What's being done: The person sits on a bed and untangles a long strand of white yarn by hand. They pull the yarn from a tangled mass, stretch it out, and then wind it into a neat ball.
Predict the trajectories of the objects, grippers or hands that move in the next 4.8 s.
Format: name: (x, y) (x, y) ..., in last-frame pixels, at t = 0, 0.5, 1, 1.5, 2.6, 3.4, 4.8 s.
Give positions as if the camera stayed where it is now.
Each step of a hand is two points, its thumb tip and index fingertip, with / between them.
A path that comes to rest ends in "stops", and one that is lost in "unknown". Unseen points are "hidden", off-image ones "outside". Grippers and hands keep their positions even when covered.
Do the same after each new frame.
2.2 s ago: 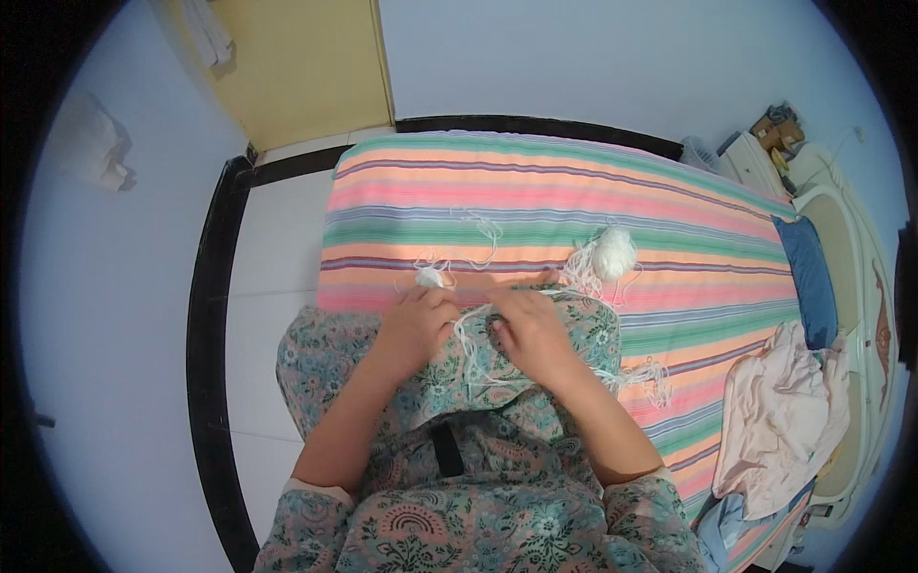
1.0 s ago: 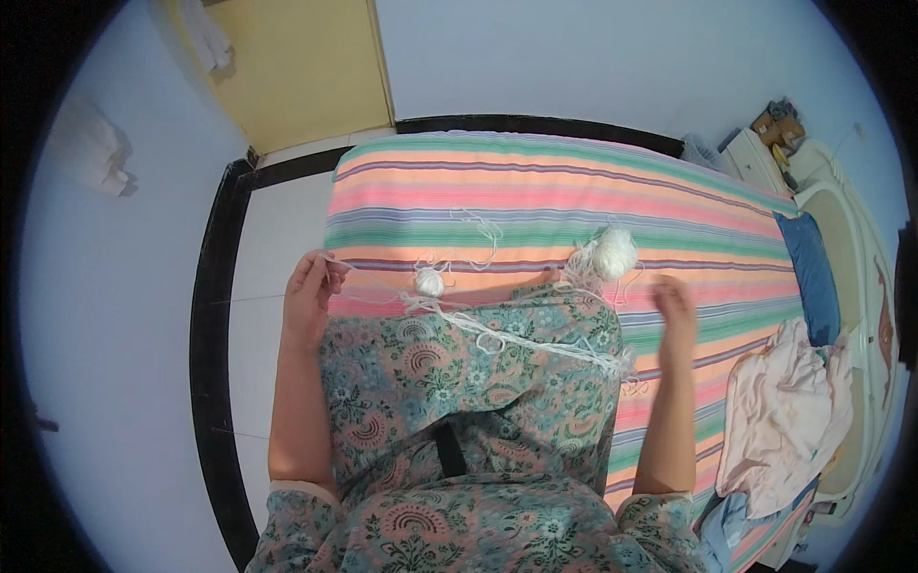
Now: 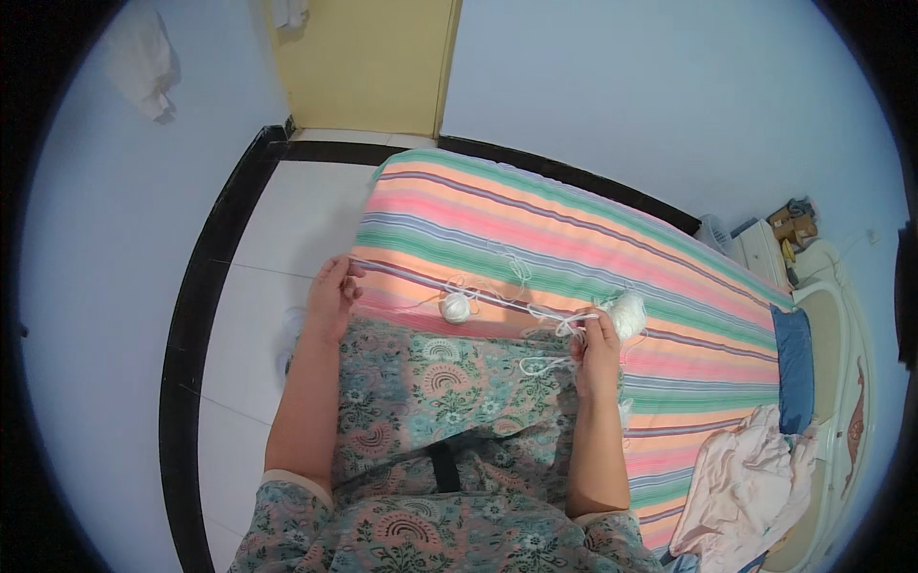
tangled white yarn strands: (559, 327) (571, 357) (590, 366) (534, 337) (531, 334) (542, 388) (553, 392)
left hand: (343, 258)/(352, 259) (326, 256)/(332, 251) (370, 268)/(369, 251) (519, 357)/(526, 325) (432, 299)/(445, 300) (514, 397)/(516, 387) (541, 388)/(546, 376)
right hand: (591, 314)/(582, 311) (640, 354)/(648, 334) (609, 388)/(612, 379) (536, 356)/(533, 341) (694, 362)/(685, 355) (578, 402)/(581, 388) (559, 400)/(561, 383)

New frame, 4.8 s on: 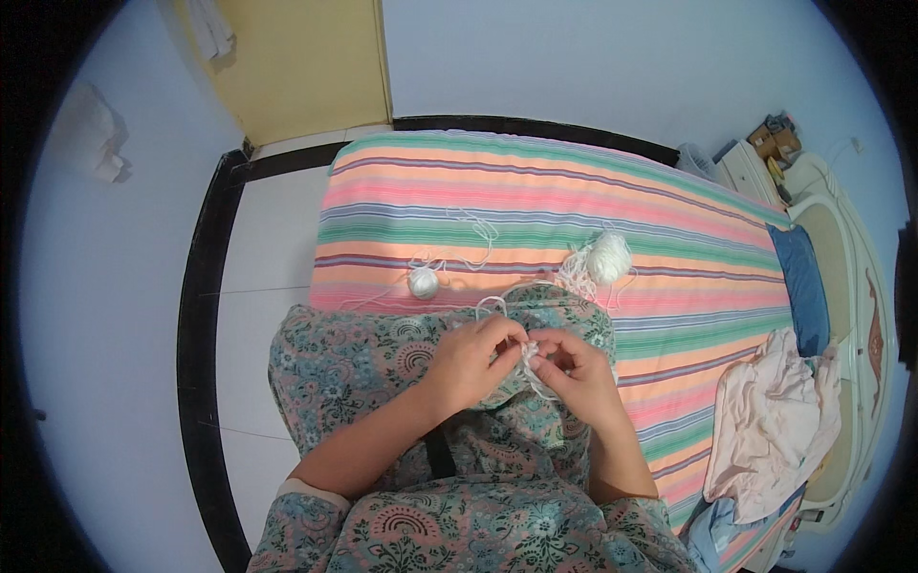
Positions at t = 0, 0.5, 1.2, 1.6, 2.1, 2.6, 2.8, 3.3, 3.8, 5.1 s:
tangled white yarn strands: (528, 354) (517, 339) (512, 321) (516, 344) (511, 337) (498, 322) (504, 329) (483, 341) (467, 313) (499, 369)
left hand: (515, 352)/(516, 338) (463, 322)/(470, 316) (370, 280)/(371, 269) (513, 349)/(515, 317) (479, 319)/(486, 312) (431, 289)/(435, 283) (435, 312)/(446, 303) (448, 329)/(461, 318) (393, 286)/(403, 273) (470, 358)/(480, 347)
right hand: (535, 362)/(535, 343) (552, 336)/(554, 333) (587, 310)/(588, 308) (563, 315)/(562, 313) (581, 301)/(579, 305) (655, 301)/(645, 292) (667, 294)/(662, 280) (525, 341)/(527, 325) (603, 304)/(598, 301) (556, 366)/(560, 358)

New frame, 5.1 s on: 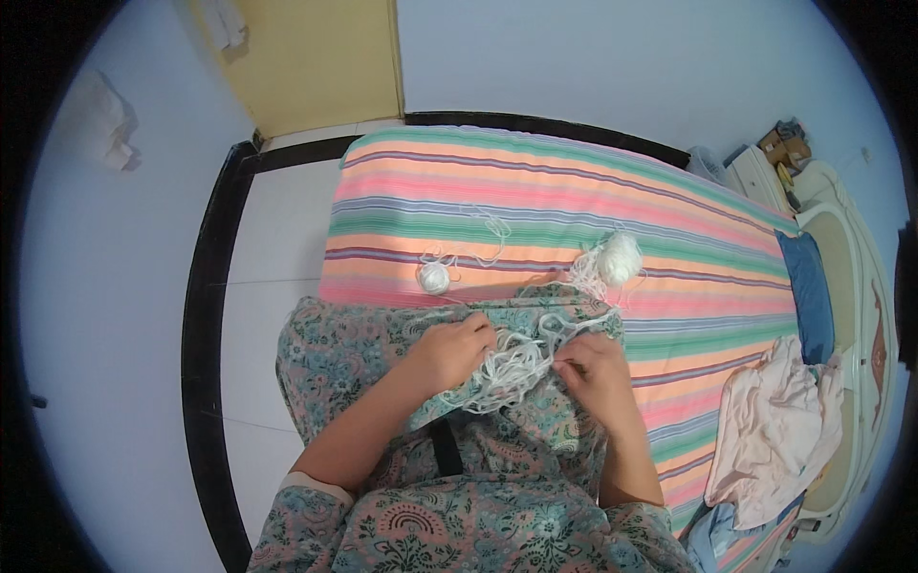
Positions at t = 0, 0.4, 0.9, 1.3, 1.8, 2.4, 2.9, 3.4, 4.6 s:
tangled white yarn strands: (509, 367) (622, 378) (687, 409) (749, 346) (741, 343) (575, 348) (556, 346) (529, 317) (573, 309)
left hand: (481, 355)/(491, 343) (503, 453)/(495, 449) (591, 371)/(609, 346) (463, 320)/(466, 311) (411, 261)/(422, 258) (372, 242)/(394, 246) (345, 247)/(372, 254) (316, 254)/(334, 252) (543, 312)/(549, 296)
right hand: (567, 364)/(571, 357) (693, 330)/(686, 322) (774, 384)/(765, 362) (806, 332)/(803, 321) (798, 344)/(795, 337) (671, 330)/(677, 316) (445, 312)/(438, 282) (602, 262)/(601, 246) (603, 311)/(610, 295)

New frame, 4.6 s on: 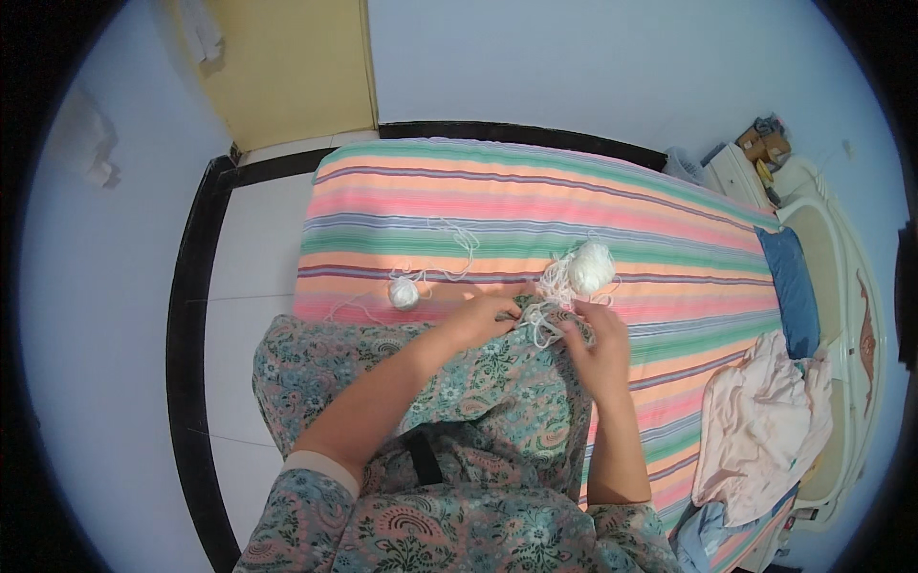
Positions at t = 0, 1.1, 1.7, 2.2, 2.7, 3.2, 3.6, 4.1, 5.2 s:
tangled white yarn strands: (542, 321) (552, 321) (520, 338) (583, 326) (561, 347) (544, 349) (543, 359) (497, 339) (530, 356)
left hand: (513, 324)/(519, 308) (472, 319)/(474, 317) (311, 260)/(314, 260) (259, 275)/(257, 277) (229, 271)/(226, 275) (387, 294)/(387, 281) (519, 350)/(528, 333) (384, 266)/(394, 265) (496, 334)/(504, 330)
right hand: (572, 323)/(579, 307) (579, 313)/(573, 315) (575, 363)/(573, 356) (677, 325)/(666, 325) (669, 336)/(657, 337) (588, 363)/(593, 357) (566, 365)/(567, 355) (571, 354)/(568, 348) (593, 343)/(580, 330)

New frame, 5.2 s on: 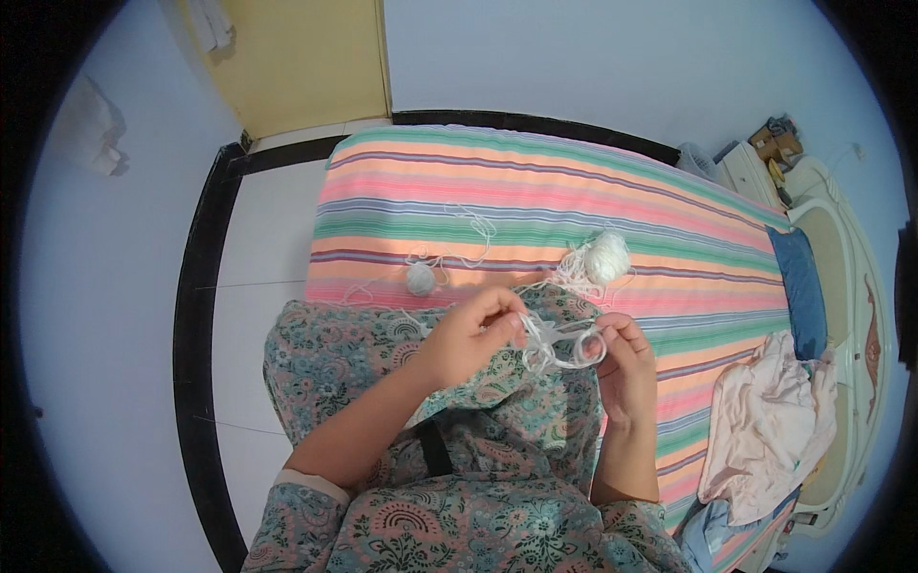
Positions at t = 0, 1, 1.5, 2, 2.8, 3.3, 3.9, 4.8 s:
tangled white yarn strands: (549, 342) (495, 335) (549, 336) (518, 322) (519, 321) (501, 331) (531, 337) (519, 325)
left hand: (515, 320)/(523, 316) (404, 253)/(421, 218) (534, 350)/(543, 332) (506, 310)/(513, 309) (358, 241)/(365, 247) (301, 236)/(309, 240) (375, 259)/(382, 262) (397, 343)/(396, 344)
right hand: (612, 331)/(598, 318) (607, 314)/(595, 314) (586, 310)/(572, 311) (540, 343)/(528, 301) (656, 320)/(637, 309) (709, 333)/(709, 318) (755, 365)/(761, 358) (493, 355)/(492, 340)

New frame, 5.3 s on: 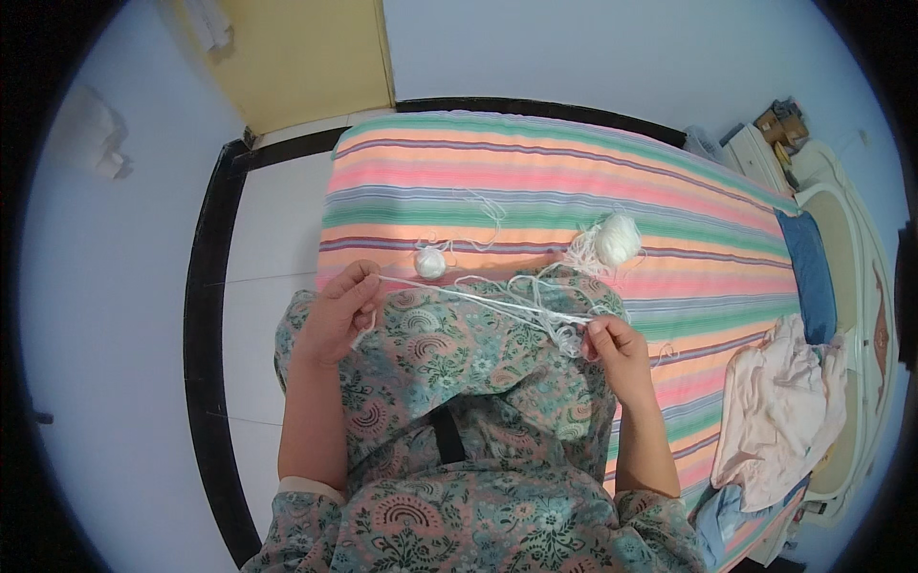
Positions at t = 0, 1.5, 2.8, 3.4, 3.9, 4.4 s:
tangled white yarn strands: (548, 321) (550, 298) (547, 288) (525, 312) (534, 312) (528, 305)
left hand: (373, 274)/(378, 282) (501, 280)/(506, 280) (385, 230)/(390, 226) (403, 303)/(407, 292) (516, 318)/(529, 301) (513, 304)/(514, 293)
right hand: (592, 325)/(582, 334) (610, 290)/(595, 284) (795, 352)/(804, 338) (734, 342)/(733, 337) (729, 359)/(736, 352) (550, 322)/(554, 303)

